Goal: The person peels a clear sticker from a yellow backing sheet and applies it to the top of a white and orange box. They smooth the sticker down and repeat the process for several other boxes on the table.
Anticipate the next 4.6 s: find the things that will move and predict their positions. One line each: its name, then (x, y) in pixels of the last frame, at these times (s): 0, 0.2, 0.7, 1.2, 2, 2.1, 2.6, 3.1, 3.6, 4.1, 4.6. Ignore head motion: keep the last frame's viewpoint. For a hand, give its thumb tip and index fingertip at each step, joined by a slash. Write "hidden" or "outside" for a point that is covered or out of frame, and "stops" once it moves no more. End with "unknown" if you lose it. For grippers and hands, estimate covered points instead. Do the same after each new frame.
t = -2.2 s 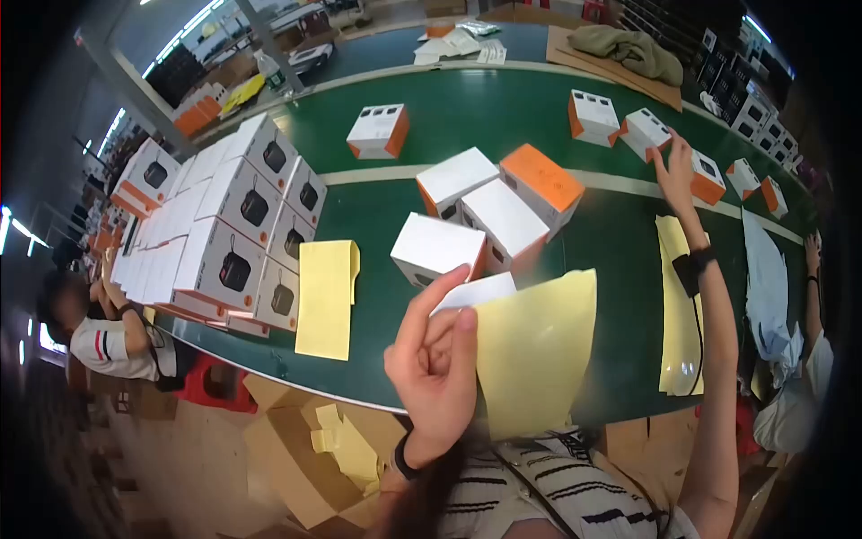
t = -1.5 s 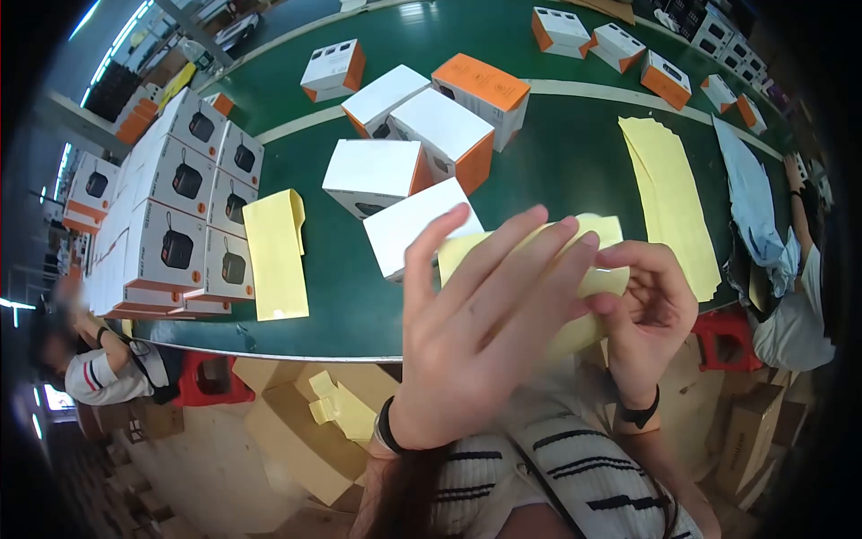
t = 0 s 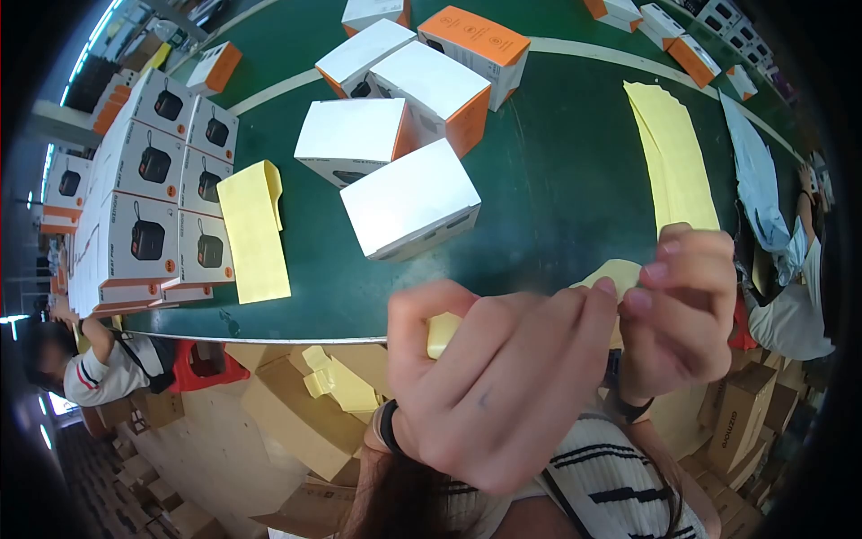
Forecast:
yellow sticker backing sheet: (593, 296) (611, 289) (605, 281) (613, 287) (569, 276) (519, 267) (489, 257) (559, 262) (496, 322) (455, 351) (418, 339)
white and orange box: (409, 199) (409, 199) (409, 199) (409, 199) (409, 199) (409, 199) (409, 199) (409, 199) (409, 199) (409, 199) (383, 209)
left hand: (557, 329)/(578, 288) (563, 320)/(585, 290) (554, 320)/(569, 284) (549, 352)/(569, 302) (531, 299)/(539, 258) (535, 301)/(535, 259) (531, 313)/(530, 276) (523, 295)/(516, 240) (476, 297)/(483, 276) (450, 303)/(459, 285) (412, 310)/(396, 226)
right hand: (596, 302)/(616, 288) (588, 310)/(614, 310) (587, 299)/(622, 288) (583, 311)/(598, 316) (577, 296)/(586, 238) (571, 303)/(581, 247) (562, 315)/(563, 276) (563, 308)/(575, 257) (563, 306)/(570, 275) (524, 275)/(525, 282) (458, 234)/(445, 232)

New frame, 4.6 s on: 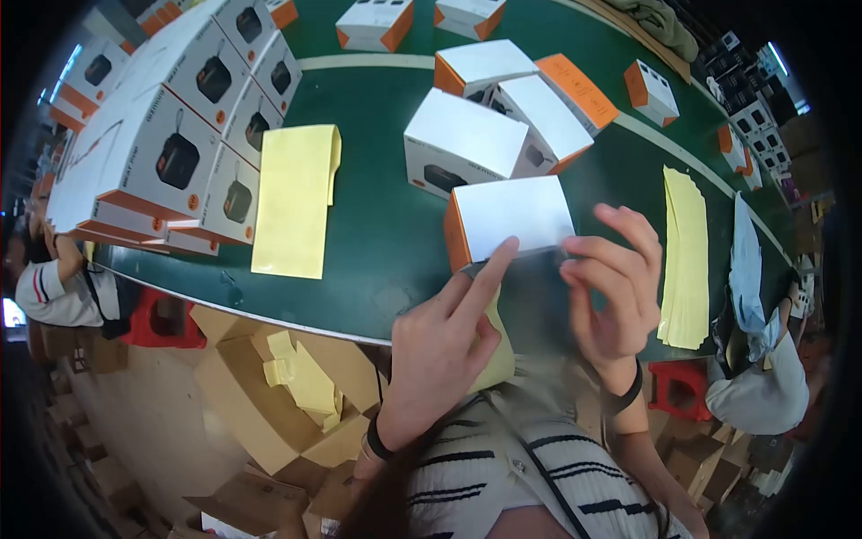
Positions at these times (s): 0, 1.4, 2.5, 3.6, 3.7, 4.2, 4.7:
yellow sticker backing sheet: (493, 353) (398, 353) (626, 296) (588, 277) (589, 276) (582, 273) (405, 287)
white and orange box: (509, 222) (509, 243) (701, 110) stops
left hand: (478, 324)/(511, 241) (343, 295)/(282, 234) (640, 277)/(621, 224) (576, 287)/(589, 249) (575, 284)/(586, 247) (558, 269)/(569, 229) (381, 188)/(374, 123)
right hand: (565, 265)/(570, 261) (536, 292)/(543, 261) (626, 265)/(659, 179) (614, 278)/(622, 248) (611, 276)/(621, 250) (604, 272)/(612, 236) (582, 153)/(592, 140)

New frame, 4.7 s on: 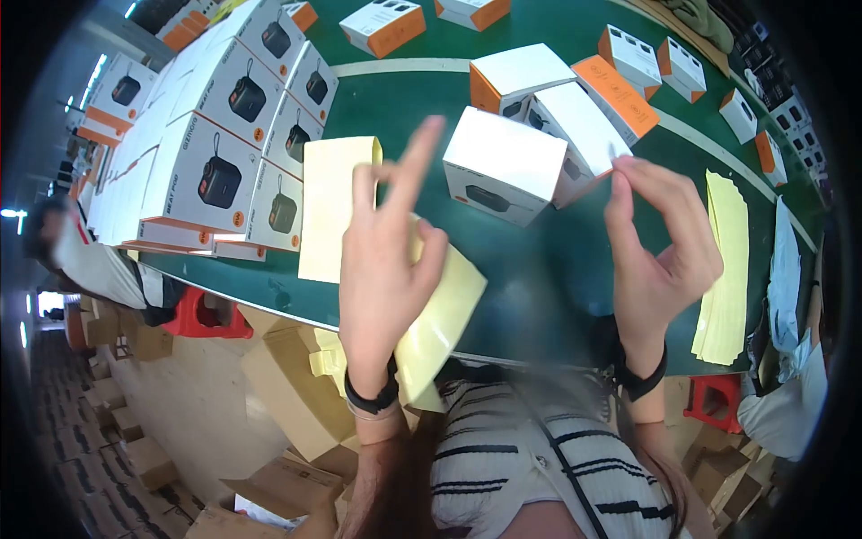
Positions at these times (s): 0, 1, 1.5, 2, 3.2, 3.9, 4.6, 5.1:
yellow sticker backing sheet: (442, 307) (459, 309) (458, 315) (461, 314) (525, 332) (632, 321) (635, 292) (625, 296)
white and orange box: (504, 164) (474, 192) (471, 192) (466, 187) (697, 96) (790, 159) stops
left hand: (419, 211)/(410, 146) (464, 251)/(465, 201) (461, 253)/(464, 203) (464, 251)/(465, 201) (455, 219)/(470, 179) (587, 298)/(563, 230) (610, 311)/(619, 295) (607, 308)/(613, 292)
right hand: (617, 180)/(627, 168) (531, 252)/(519, 230) (513, 260)/(503, 239) (485, 232)/(476, 208) (694, 89)/(683, 68) (660, 297)/(714, 288) (614, 310)/(646, 287) (617, 304)/(638, 281)

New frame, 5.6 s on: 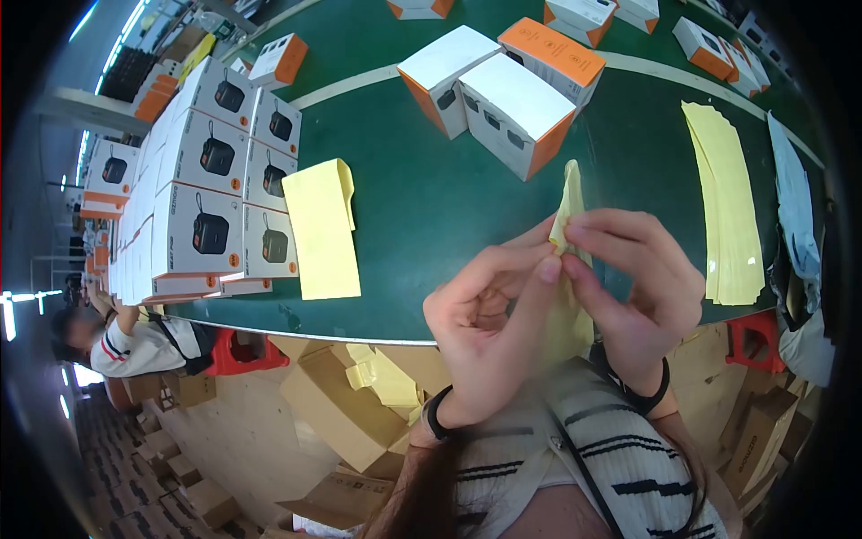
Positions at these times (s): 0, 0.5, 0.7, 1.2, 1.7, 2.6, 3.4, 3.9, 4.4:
yellow sticker backing sheet: (568, 263) (481, 254) (451, 206) (461, 253) (446, 256) (449, 254) (485, 311) (467, 295) (599, 286)
white and orange box: (516, 113) (516, 113) (520, 113) (573, 134) (567, 127) (568, 122) outside stops
white and orange box: (554, 59) (554, 59) (554, 59) (554, 59) (554, 59) (554, 59) (554, 59) (593, 106) (606, 158)
left hand: (546, 269)/(550, 251) (460, 151)/(468, 91) (462, 120)/(472, 78) (552, 176)/(564, 143) (538, 182)/(562, 142) (542, 189)/(567, 141) (461, 238)/(470, 223) (352, 232)/(364, 189) (537, 219)/(531, 152)
right hand: (574, 259)/(577, 230) (698, 173)/(700, 161) (681, 182)/(683, 171) (637, 175)/(647, 167) (612, 165)/(611, 152) (590, 163)/(545, 112) (608, 7)/outside (611, 131)/(595, 62) (607, 287)/(652, 160)

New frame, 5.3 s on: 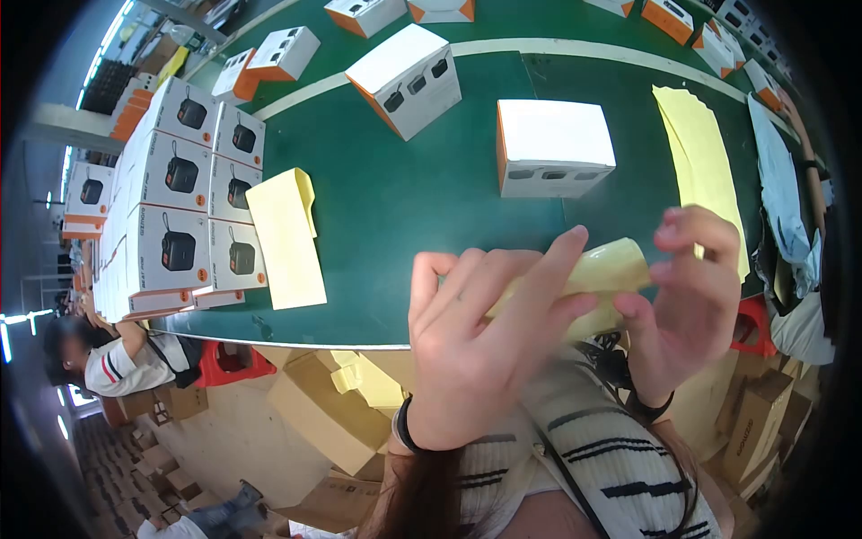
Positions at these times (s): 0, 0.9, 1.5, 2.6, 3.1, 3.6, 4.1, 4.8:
yellow sticker backing sheet: (593, 280) (579, 265) (574, 267) (589, 278) (598, 358) (602, 366) (601, 364) (587, 363)
left hand: (547, 292)/(562, 242) (547, 301)/(572, 279) (550, 320)/(556, 282) (552, 306)/(587, 284) (562, 313)/(602, 307) (571, 324)/(601, 324) (586, 327)/(604, 328) (584, 309)/(594, 321)
right hand: (601, 282)/(651, 250) (608, 297)/(609, 259) (604, 294)/(599, 262) (618, 296)/(617, 270) (623, 335)/(622, 312) (624, 352)/(622, 319) (624, 354)/(620, 322) (609, 333)/(610, 307)

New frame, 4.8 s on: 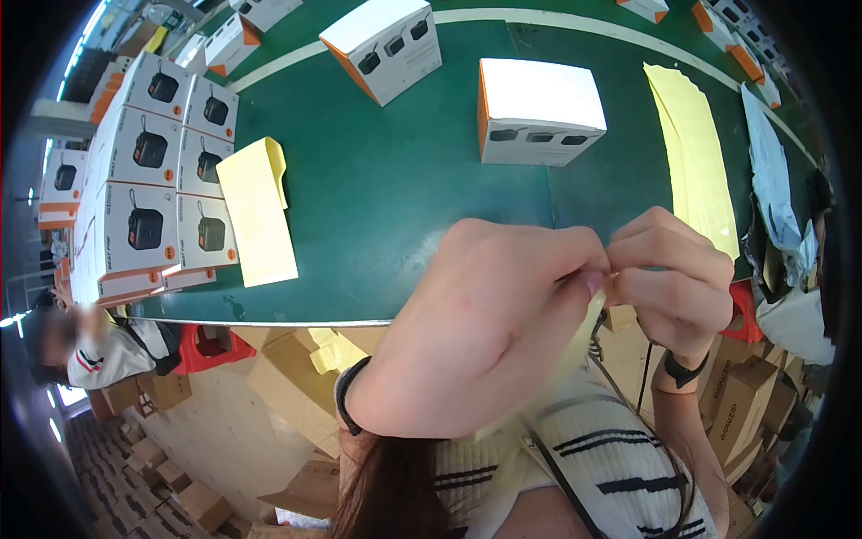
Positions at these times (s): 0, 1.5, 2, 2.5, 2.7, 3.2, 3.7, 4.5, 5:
yellow sticker backing sheet: (582, 337) (502, 268) (497, 270) (488, 266) (454, 255) (416, 274) (451, 285) (552, 276) (570, 319)
white and orange box: (540, 112) (537, 104) (514, 98) (519, 88) outside outside outside stops
white and orange box: (265, 9) (265, 9) (265, 9) (265, 9) (265, 9) (265, 9) outside (557, 158) (557, 158)
left hand: (578, 275)/(589, 289) (468, 201)/(487, 145) (461, 206)/(511, 120) (467, 214)/(510, 118) (434, 199)/(438, 105) (371, 214)/(373, 170) (390, 174)/(376, 138) (533, 238)/(474, 161) (566, 251)/(549, 140)
right hand: (604, 304)/(606, 274) (586, 173)/(594, 161) (564, 137)/(565, 126) (541, 94)/(536, 43) outside outside (571, 27)/outside (595, 245)/(669, 164) (610, 309)/(607, 276)

